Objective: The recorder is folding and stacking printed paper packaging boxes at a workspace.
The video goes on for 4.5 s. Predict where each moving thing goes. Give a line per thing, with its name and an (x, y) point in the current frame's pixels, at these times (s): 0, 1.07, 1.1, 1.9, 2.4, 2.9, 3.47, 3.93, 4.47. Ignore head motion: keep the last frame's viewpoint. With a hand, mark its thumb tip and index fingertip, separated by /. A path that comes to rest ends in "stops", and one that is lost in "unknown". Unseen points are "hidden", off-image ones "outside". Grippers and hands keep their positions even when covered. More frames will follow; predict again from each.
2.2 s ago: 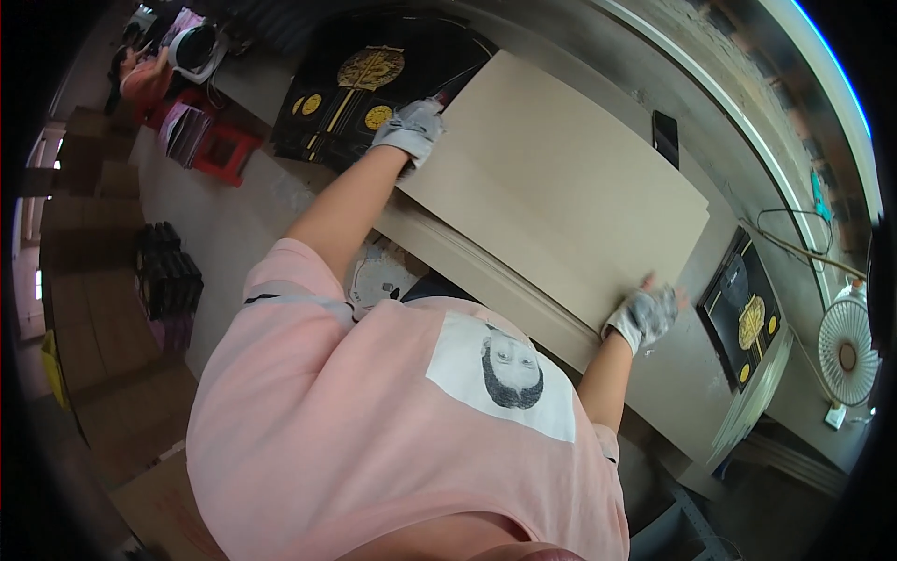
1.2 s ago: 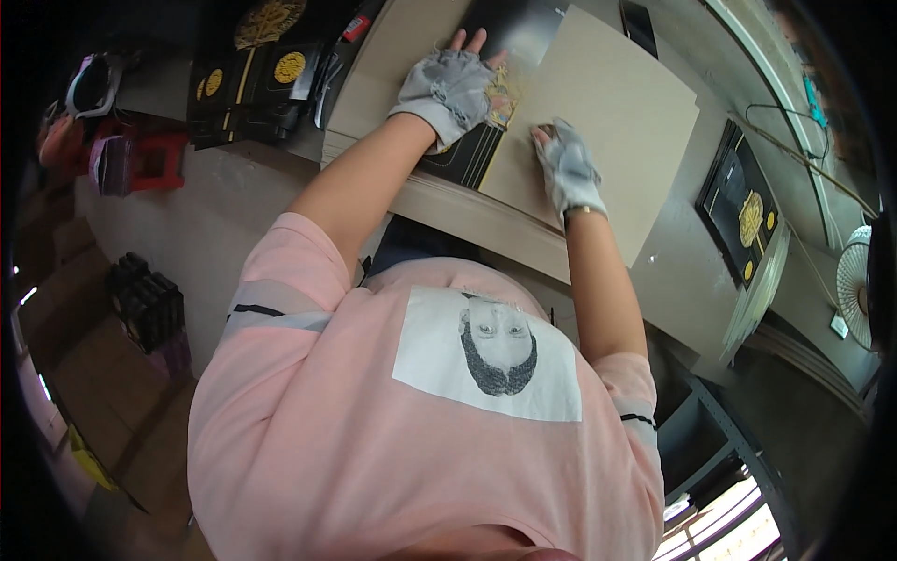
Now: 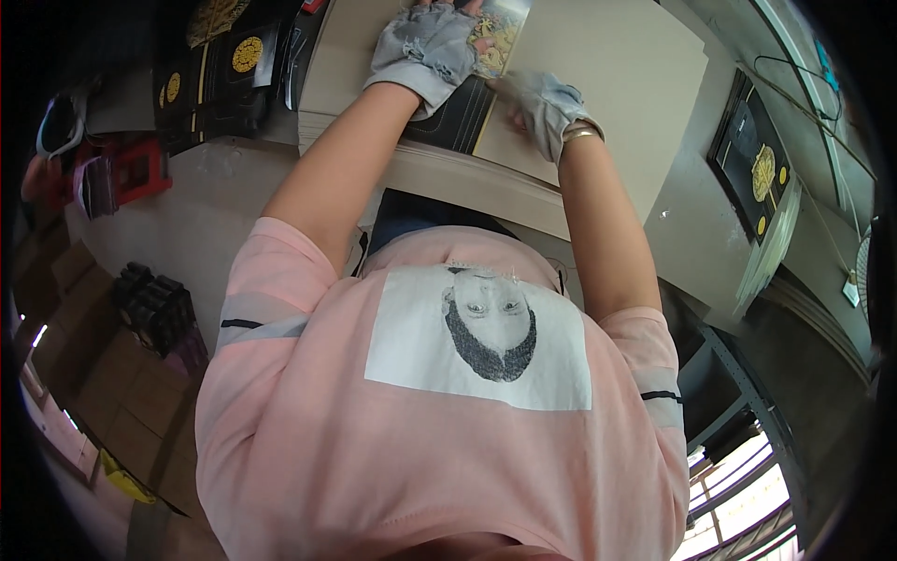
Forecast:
black and gold printed packaging sheet: (554, 70) (554, 92) (550, 89) (550, 68) (554, 62) (539, 66) (561, 73) (538, 56) (536, 71)
left hand: (482, 33)/outside (469, 102)/(463, 44) (461, 100)/(457, 45) (434, 57)/(408, 13) outside (423, 17)/outside (436, 29)/outside (378, 20)/(363, 8) (385, 27)/(378, 6)
right hand: (489, 84)/(502, 98) (488, 82)/(484, 94) (487, 84)/(490, 91) (453, 125)/(471, 78) (450, 142)/(467, 98) (448, 130)/(466, 83) (459, 123)/(477, 81) (630, 159)/(653, 162) (700, 173)/(662, 166)

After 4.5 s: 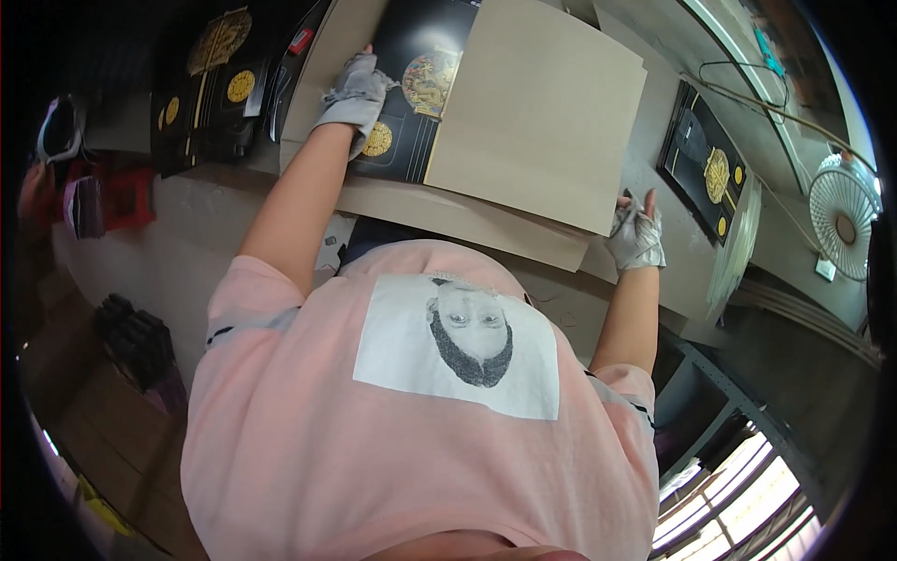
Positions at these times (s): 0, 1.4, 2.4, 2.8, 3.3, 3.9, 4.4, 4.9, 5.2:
black and gold printed packaging sheet: (498, 105) (459, 93) (465, 102) (465, 96) (470, 86) (471, 77) (475, 54) (475, 62) (484, 59)
left hand: (369, 66)/(363, 46) (468, 62)/(456, 35) (467, 53)/(464, 39) (462, 58)/(459, 49) (450, 145)/(459, 110) (446, 158)/(453, 120) (444, 169)/(450, 128) (441, 171)/(445, 133) (445, 165)/(451, 125)
right hand: (654, 188)/(617, 186) (457, 151)/(486, 118) (453, 161)/(473, 121) (452, 161)/(470, 122) (454, 164)/(469, 123) (492, 107)/(499, 70) outside (493, 60)/(497, 18) (516, 11)/outside

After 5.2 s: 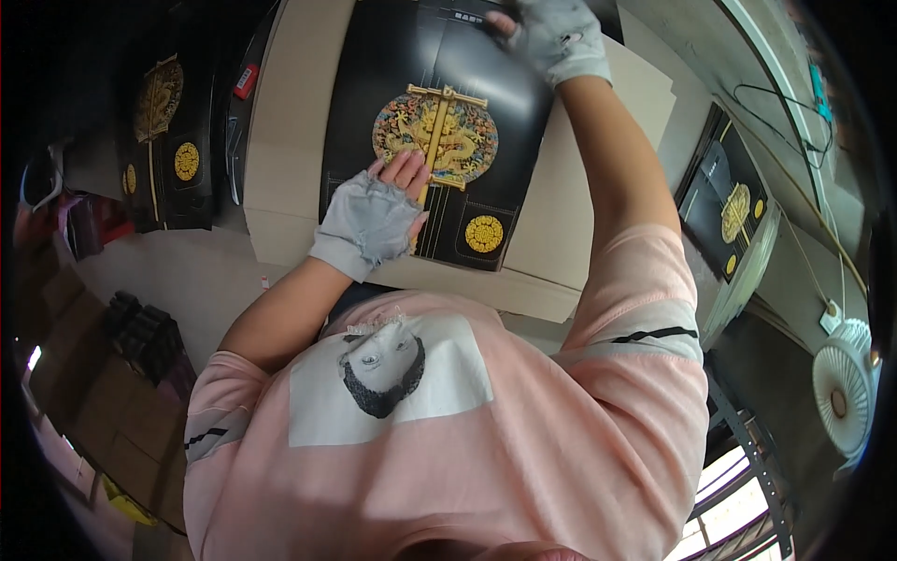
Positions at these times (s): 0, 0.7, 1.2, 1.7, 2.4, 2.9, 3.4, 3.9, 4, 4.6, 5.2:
black and gold printed packaging sheet: (437, 129) (428, 149) (397, 165) (164, 104) (157, 106) (148, 109) (146, 103) stops
black and gold printed packaging sheet: hidden hidden hidden (440, 100) (440, 100) (440, 100) (440, 100) (440, 100) (466, 96) (461, 100) (480, 97)
left hand: (417, 218)/(421, 168) (422, 224)/(425, 161) (413, 241)/(445, 202) (194, 149)/(202, 109) (272, 81)/(241, 43) (243, 83)/(227, 53) (235, 73)/(198, 54) (314, 95)/(272, 67) (319, 91)/(277, 62) (307, 129)/(258, 103) (286, 113)/(241, 92)
right hand: (492, 15)/outside (449, 316)/(456, 263) (511, 197)/(511, 173) (429, 129)/(447, 86) (501, 152)/(524, 121) (499, 155)/(523, 125) (494, 154)/(521, 122) (490, 153)/(517, 119) (494, 156)/(521, 123) (572, 189)/(611, 184) (631, 212)/(619, 205)

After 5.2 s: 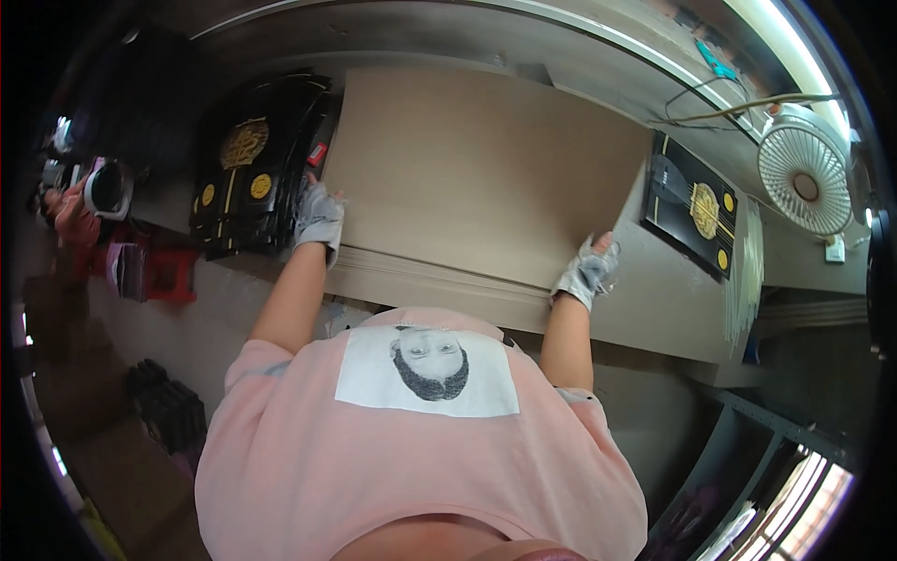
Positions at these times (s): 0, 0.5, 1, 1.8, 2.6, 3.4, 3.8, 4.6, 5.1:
black and gold printed packaging sheet: (476, 175) (438, 170) (509, 182) (502, 182) (500, 194) (489, 193) stops
left hand: (338, 191)/(305, 170) (294, 161)/(296, 167) (426, 177)/(408, 129) (452, 187)/(433, 145) (438, 199)/(434, 153) (419, 253)/(416, 214) (423, 276)/(422, 226) (422, 274)/(422, 229) unknown
right hand: (606, 229)/(600, 235) (566, 211)/(592, 216) (515, 237)/(537, 202) unknown

